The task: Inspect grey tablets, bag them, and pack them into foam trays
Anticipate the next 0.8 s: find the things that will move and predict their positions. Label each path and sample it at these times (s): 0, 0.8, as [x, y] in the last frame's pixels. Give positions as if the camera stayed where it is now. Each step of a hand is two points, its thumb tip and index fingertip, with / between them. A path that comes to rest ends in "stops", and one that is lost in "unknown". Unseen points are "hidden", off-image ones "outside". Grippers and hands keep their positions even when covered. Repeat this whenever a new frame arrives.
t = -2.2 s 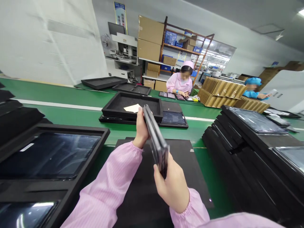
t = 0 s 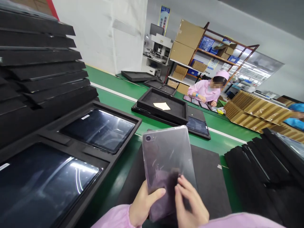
clear plastic film: [166, 166] [150, 168]
right hand: [177, 190]/[173, 191] [179, 213]/[178, 215]

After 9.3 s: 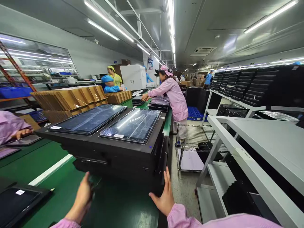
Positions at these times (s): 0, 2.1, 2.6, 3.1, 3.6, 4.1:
stack of black foam trays: [116, 146] [135, 133] stops
right hand: [152, 194]/[163, 172] [153, 170]/[162, 154] outside/[115, 216] outside outside outside

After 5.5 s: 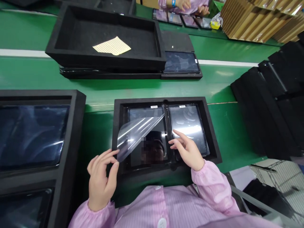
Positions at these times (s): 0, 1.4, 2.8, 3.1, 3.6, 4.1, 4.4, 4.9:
clear plastic film: [138, 132] [70, 178] [165, 141] [170, 138] stops
clear plastic film: [189, 131] [189, 131] [189, 131] [189, 131] [187, 136] [189, 134] [184, 132] [174, 131]
left hand: [113, 164]/[116, 165] [125, 163]/[105, 146] [168, 118]/[166, 113] [193, 110]/[188, 107] [196, 107]/[191, 106] [189, 107]/[188, 109] [173, 105]/[171, 107] [170, 120]/[162, 117]

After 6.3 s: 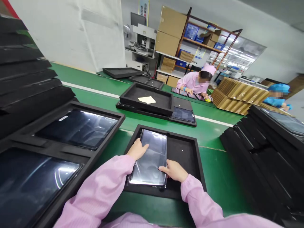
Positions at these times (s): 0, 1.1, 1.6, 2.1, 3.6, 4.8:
grey tablet: [149, 157] [159, 148] [157, 135] [167, 126] stops
left hand: [146, 144]/[142, 139] [148, 127]/[148, 131] [166, 112]/[165, 121] [170, 112]/[168, 121] [170, 111]/[166, 120] [168, 113]/[165, 125]
right hand: [158, 168]/[162, 170] [167, 146]/[165, 146] [159, 155]/[158, 136] [167, 139]/[162, 137] [159, 163]/[160, 134] [161, 164]/[158, 140]

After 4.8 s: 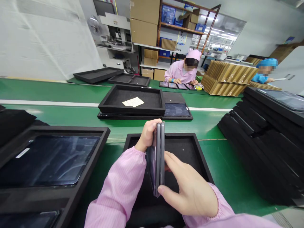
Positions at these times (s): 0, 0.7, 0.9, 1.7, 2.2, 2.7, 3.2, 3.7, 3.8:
grey tablet: [155, 158] [158, 163] [161, 167] [158, 154] [161, 153] [160, 153] [161, 162] [163, 172] [162, 168]
grey tablet: [162, 158] [166, 162] [168, 167] [165, 153] [168, 153] [166, 153] [168, 162] [169, 172] [169, 168]
left hand: [157, 120]/[158, 132] [157, 125]/[158, 135] [160, 130]/[161, 137] [158, 118]/[158, 130] [163, 117]/[160, 128] [161, 117]/[160, 129] [163, 124]/[161, 134] [165, 135]/[163, 140] [164, 130]/[162, 138]
right hand: [161, 188]/[153, 156] [170, 195]/[155, 158] [167, 167]/[160, 154] [160, 183]/[155, 144] [168, 185]/[157, 141] [169, 184]/[159, 139] [166, 164]/[164, 146] [164, 166]/[167, 151] [161, 170]/[164, 146]

